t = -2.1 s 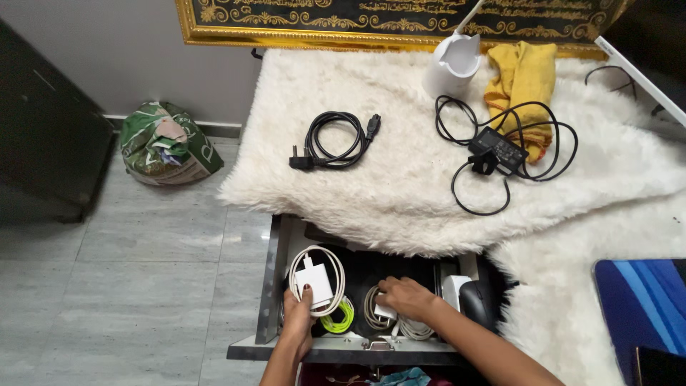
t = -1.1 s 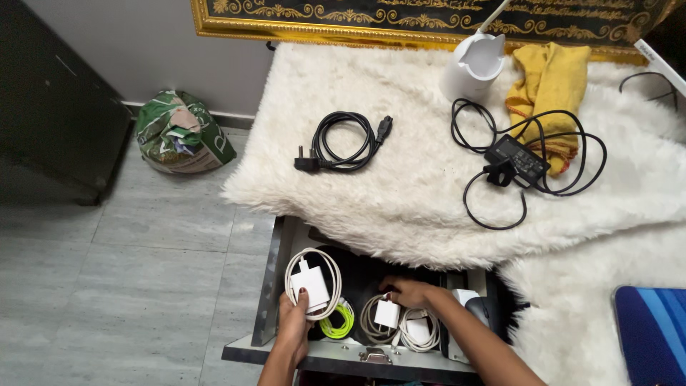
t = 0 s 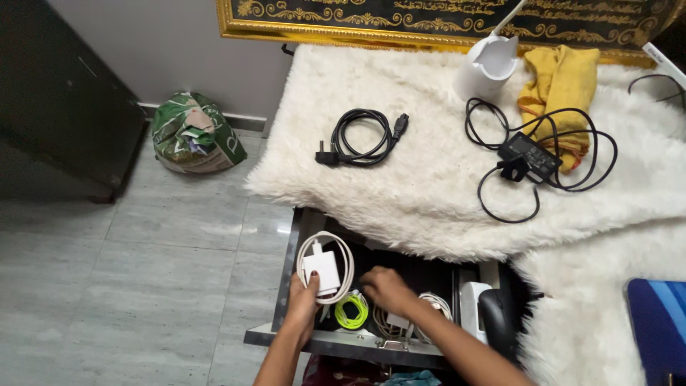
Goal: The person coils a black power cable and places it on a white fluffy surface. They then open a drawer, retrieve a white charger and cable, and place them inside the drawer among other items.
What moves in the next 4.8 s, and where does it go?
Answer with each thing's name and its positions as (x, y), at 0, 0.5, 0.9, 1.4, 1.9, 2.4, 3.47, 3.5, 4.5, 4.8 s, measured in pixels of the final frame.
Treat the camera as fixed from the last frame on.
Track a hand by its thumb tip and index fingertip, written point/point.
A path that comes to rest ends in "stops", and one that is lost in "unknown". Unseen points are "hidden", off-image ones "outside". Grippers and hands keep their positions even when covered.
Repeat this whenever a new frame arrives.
large white charger with coiled white cable: (324, 269) (305, 265) (301, 266) (342, 282) (295, 266) (266, 279) (425, 307) (426, 310) (375, 275) (368, 270)
left hand: (315, 274)/(315, 268) (294, 267)/(295, 260) (289, 268)/(292, 261) (332, 280)/(333, 273) (283, 269)/(279, 259) (254, 283)/(254, 275) (412, 308)/(415, 304) (414, 311)/(417, 307) (368, 272)/(358, 262) (363, 256)/(364, 247)
right hand: (366, 290)/(361, 281) (352, 308)/(348, 281) (353, 318)/(354, 286) (425, 308)/(420, 293) (381, 294)/(375, 280) (327, 292)/(331, 263) (440, 304)/(441, 284) (441, 306)/(441, 285) (414, 272)/(415, 268) (411, 288)/(411, 278)

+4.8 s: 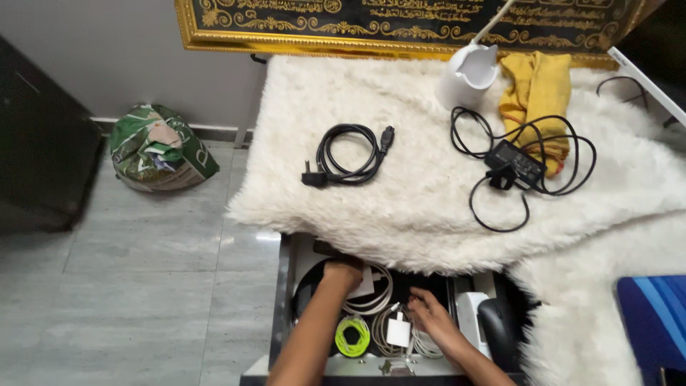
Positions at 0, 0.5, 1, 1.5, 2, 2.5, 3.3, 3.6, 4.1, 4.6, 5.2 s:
large white charger with coiled white cable: (366, 285) (368, 285) (364, 287) (362, 288) (362, 289) (359, 290) (352, 290) (350, 288) (357, 291) (359, 290) (367, 284)
left hand: (360, 272)/(359, 262) (363, 275)/(360, 255) (351, 277)/(349, 263) (330, 285)/(333, 285) (339, 285)/(335, 286) (329, 286)/(332, 282) (324, 284)/(325, 276) (326, 286)/(324, 278) (330, 290)/(335, 283) stops
right hand: (414, 302)/(411, 291) (404, 320)/(403, 306) (399, 296)/(400, 280) (393, 296)/(384, 273) (393, 296)/(387, 275) (391, 296)/(384, 279) (383, 297)/(378, 282) (373, 301)/(366, 282) (382, 297)/(366, 277) (375, 290)/(364, 278) (390, 297)/(397, 278)

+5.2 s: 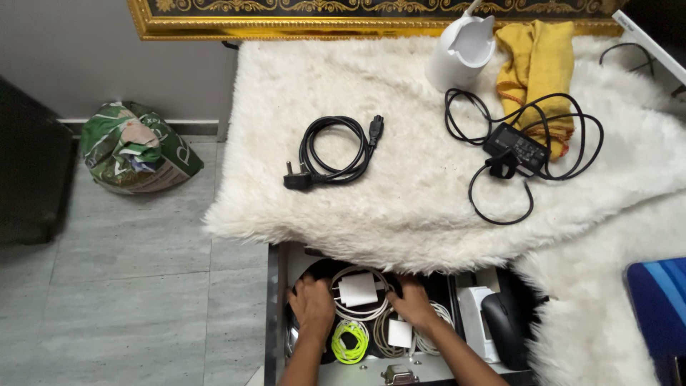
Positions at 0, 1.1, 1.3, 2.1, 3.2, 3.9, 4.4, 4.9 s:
coiled black power cable: (333, 150) (333, 150) (333, 150) (351, 136) (358, 152) (413, 221) (433, 269) (376, 261)
left hand: (324, 291)/(329, 285) (328, 295)/(328, 281) (331, 293)/(330, 269) (369, 169)/(364, 141) (371, 146)/(368, 153) (420, 175)/(431, 203) (414, 218)/(426, 254) (338, 227)/(351, 257)
right hand: (389, 293)/(395, 272) (391, 284)/(385, 271) (386, 286)/(386, 271) (423, 236)/(415, 227) (397, 199)/(392, 178) (439, 182)/(429, 169) (445, 236)/(467, 210) (413, 241)/(413, 222)

